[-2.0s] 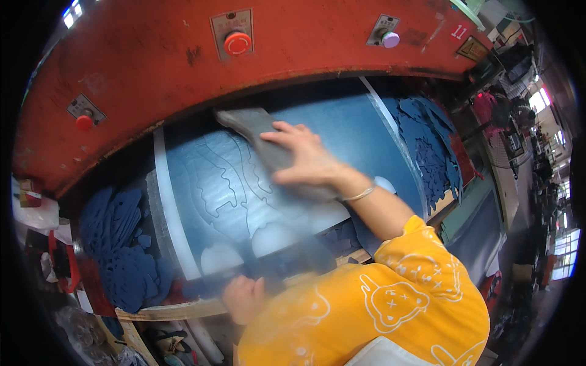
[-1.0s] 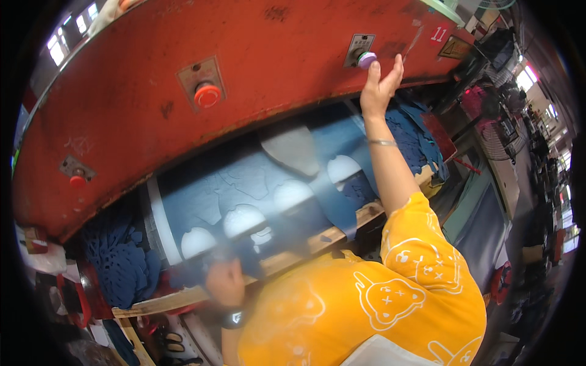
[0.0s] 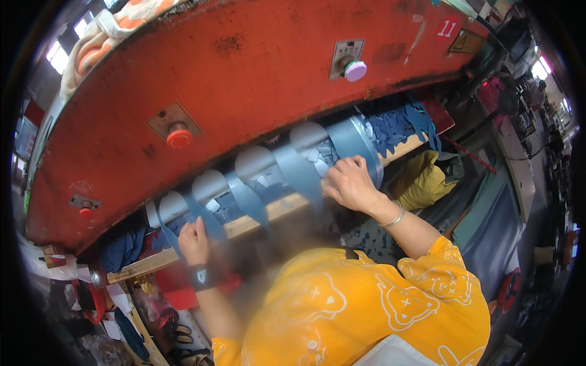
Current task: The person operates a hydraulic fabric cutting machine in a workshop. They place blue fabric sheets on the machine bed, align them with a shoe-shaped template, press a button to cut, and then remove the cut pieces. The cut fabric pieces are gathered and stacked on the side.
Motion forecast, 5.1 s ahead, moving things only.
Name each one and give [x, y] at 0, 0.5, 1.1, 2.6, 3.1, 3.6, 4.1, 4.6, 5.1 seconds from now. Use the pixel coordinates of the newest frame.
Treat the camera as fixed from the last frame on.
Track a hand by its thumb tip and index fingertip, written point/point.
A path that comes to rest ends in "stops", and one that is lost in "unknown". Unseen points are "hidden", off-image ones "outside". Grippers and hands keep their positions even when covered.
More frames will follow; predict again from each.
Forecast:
gray shoe-shaped cutting template: [279, 163] [279, 163] [330, 181] hidden [323, 127] [336, 167] [421, 170] [434, 183] [434, 183]
large blue fabric sheet: [266, 178] [262, 195] [276, 220] [271, 174] [273, 175] [264, 233] [282, 220] [300, 222] [311, 244]
left hand: [198, 219]/[199, 231] [224, 264]/[225, 275] [259, 319]/[257, 328] [195, 222]/[197, 234] [209, 239]/[209, 250] [216, 321]/[217, 324] [223, 336]/[201, 325] [167, 265]/[160, 255] [187, 301]/[173, 289]
right hand: [328, 184]/[332, 178] [311, 185]/[316, 156] [331, 203]/[321, 166] [325, 191]/[326, 182] [337, 207]/[339, 198] [338, 195]/[334, 153] [422, 192]/[423, 162] [405, 229]/[415, 202] [416, 245]/[405, 245]

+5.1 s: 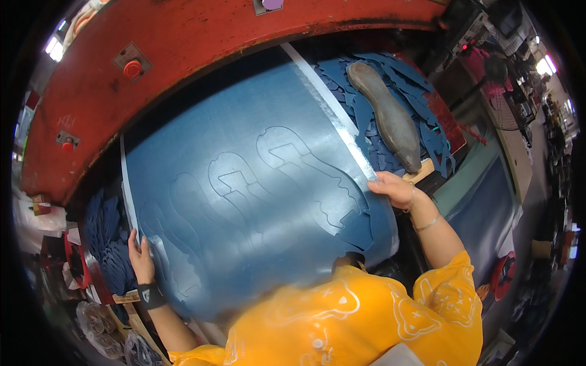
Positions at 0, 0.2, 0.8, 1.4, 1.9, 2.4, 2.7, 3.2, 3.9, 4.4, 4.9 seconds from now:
gray shoe-shaped cutting template: [388, 115] [388, 115] [384, 108] [180, 175] [142, 173] [138, 183] [134, 184] [123, 151] stops
large blue fabric sheet: [252, 178] [249, 170] [240, 173] [223, 167] [223, 167] [223, 167] [223, 167] [223, 167] [215, 128] [238, 132] [225, 148]
left hand: [141, 239]/[132, 228] [142, 235]/[136, 228] [143, 223]/[138, 216] [160, 227]/[151, 217] [161, 226]/[152, 217] [158, 222]/[150, 213] [155, 219]/[149, 210] [154, 227]/[140, 219] [142, 163]/[142, 168] [138, 162]/[139, 168] [152, 198]/[153, 204]
right hand: [370, 185]/[359, 187] [355, 180]/[348, 185] [387, 134]/[390, 100] [217, 195]/[199, 156] [170, 195]/[157, 164] [159, 198]/[149, 168] [153, 198]/[146, 166] [266, 51]/[283, 27] [324, 30]/[341, 20] [334, 84]/[343, 81] [265, 86]/[268, 64]

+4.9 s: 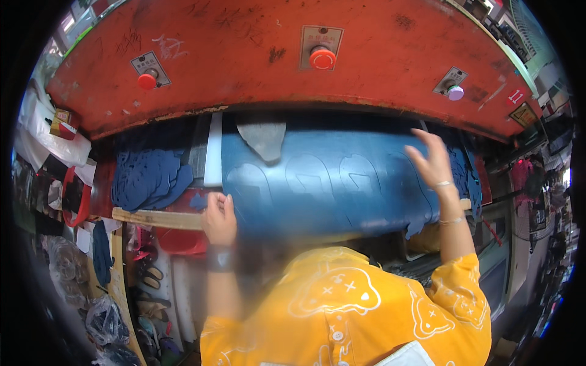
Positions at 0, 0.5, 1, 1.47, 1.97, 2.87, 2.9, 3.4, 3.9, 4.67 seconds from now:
gray shoe-shaped cutting template: [263, 137] [252, 184] [453, 207] [461, 216] stops
large blue fabric sheet: [325, 178] [334, 199] [337, 211] [334, 213] [334, 213] [334, 213] [334, 213] [334, 213] [334, 213] [321, 226]
blue shoe-shaped fabric piece: hidden hidden [257, 202] [257, 202] [243, 190] [430, 123] [423, 152] [389, 258] [387, 258] [417, 148]
blue shoe-shaped fabric piece: hidden hidden [414, 261] [414, 261] [414, 261] [414, 261] [414, 261] [414, 261] [402, 267] [414, 154]
left hand: [229, 196]/[225, 202] [225, 272]/[222, 277] [219, 279]/[212, 272] [225, 240]/[209, 214] [234, 220]/[257, 218] [216, 237]/[191, 196] [217, 235]/[188, 193] [391, 260]/[414, 258] [405, 298]/[421, 293] [467, 190]/[483, 145]
right hand: [406, 153]/[414, 134] [244, 208]/[248, 160] [445, 226]/[453, 194] [369, 236]/[364, 215] [259, 260]/[267, 208] [496, 175]/[497, 161] [474, 217]/[478, 207] [410, 301]/[409, 295] [391, 281]/[388, 279] [380, 295]/[377, 276]

